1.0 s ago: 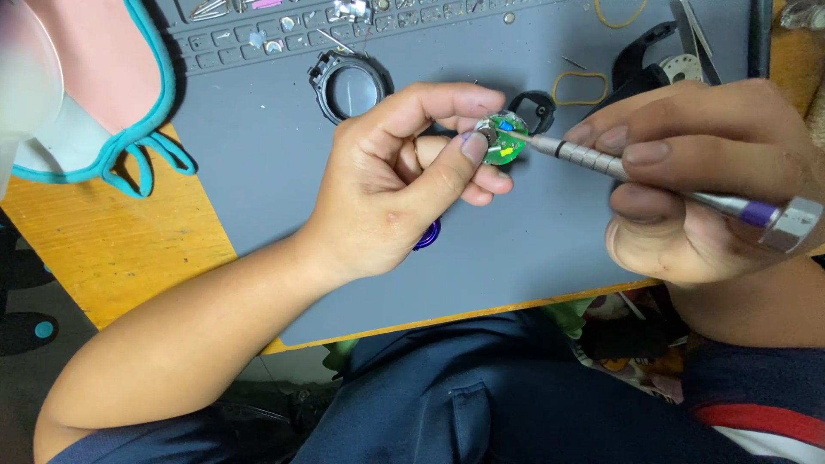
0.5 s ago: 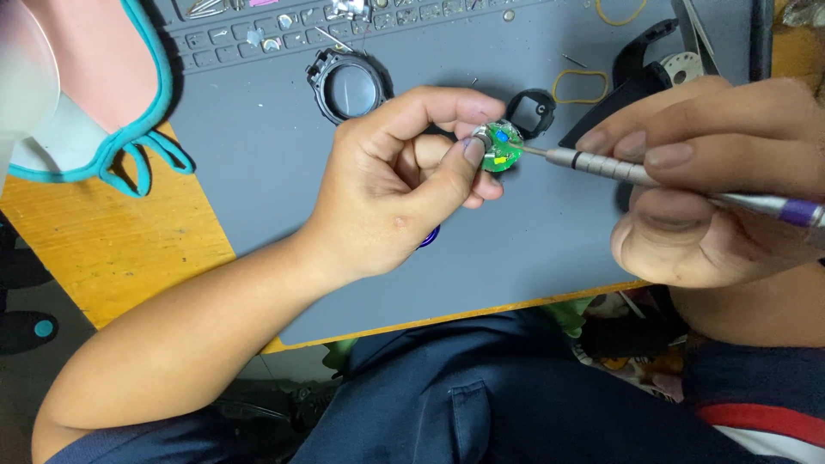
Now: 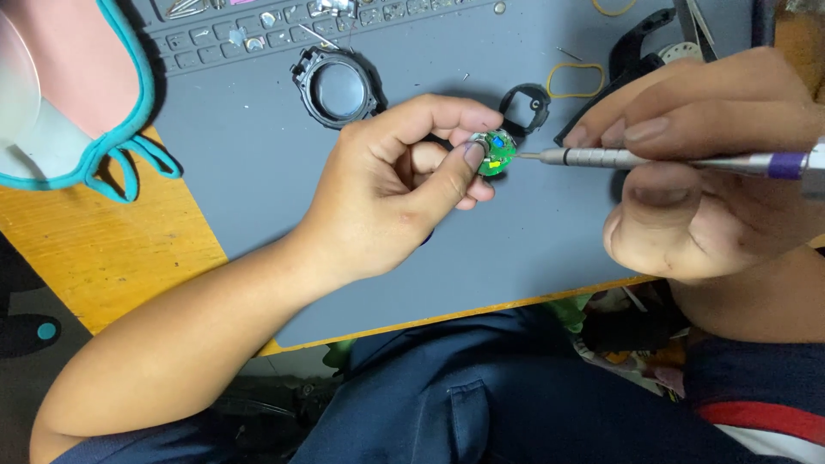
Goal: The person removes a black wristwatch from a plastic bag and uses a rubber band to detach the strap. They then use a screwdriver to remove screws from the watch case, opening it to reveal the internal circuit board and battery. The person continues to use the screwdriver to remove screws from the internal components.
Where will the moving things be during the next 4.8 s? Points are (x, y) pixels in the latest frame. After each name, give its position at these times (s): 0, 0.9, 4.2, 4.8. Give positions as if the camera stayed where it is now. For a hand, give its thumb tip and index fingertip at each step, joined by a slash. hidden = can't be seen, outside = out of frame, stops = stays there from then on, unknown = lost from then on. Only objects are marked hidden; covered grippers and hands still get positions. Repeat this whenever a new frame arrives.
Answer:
round green watch circuit board: (491, 152) (481, 183) (466, 181) (466, 181)
silver precision screwdriver with purple band: (660, 160) (629, 102) (758, 161) (587, 74)
left hand: (479, 153)/(495, 127) (463, 193)/(471, 180) (411, 153)/(464, 119) (396, 116)/(431, 83)
right hand: (637, 181)/(636, 159) (601, 96)/(599, 87) (774, 141)/(740, 107) (586, 63)/(584, 51)

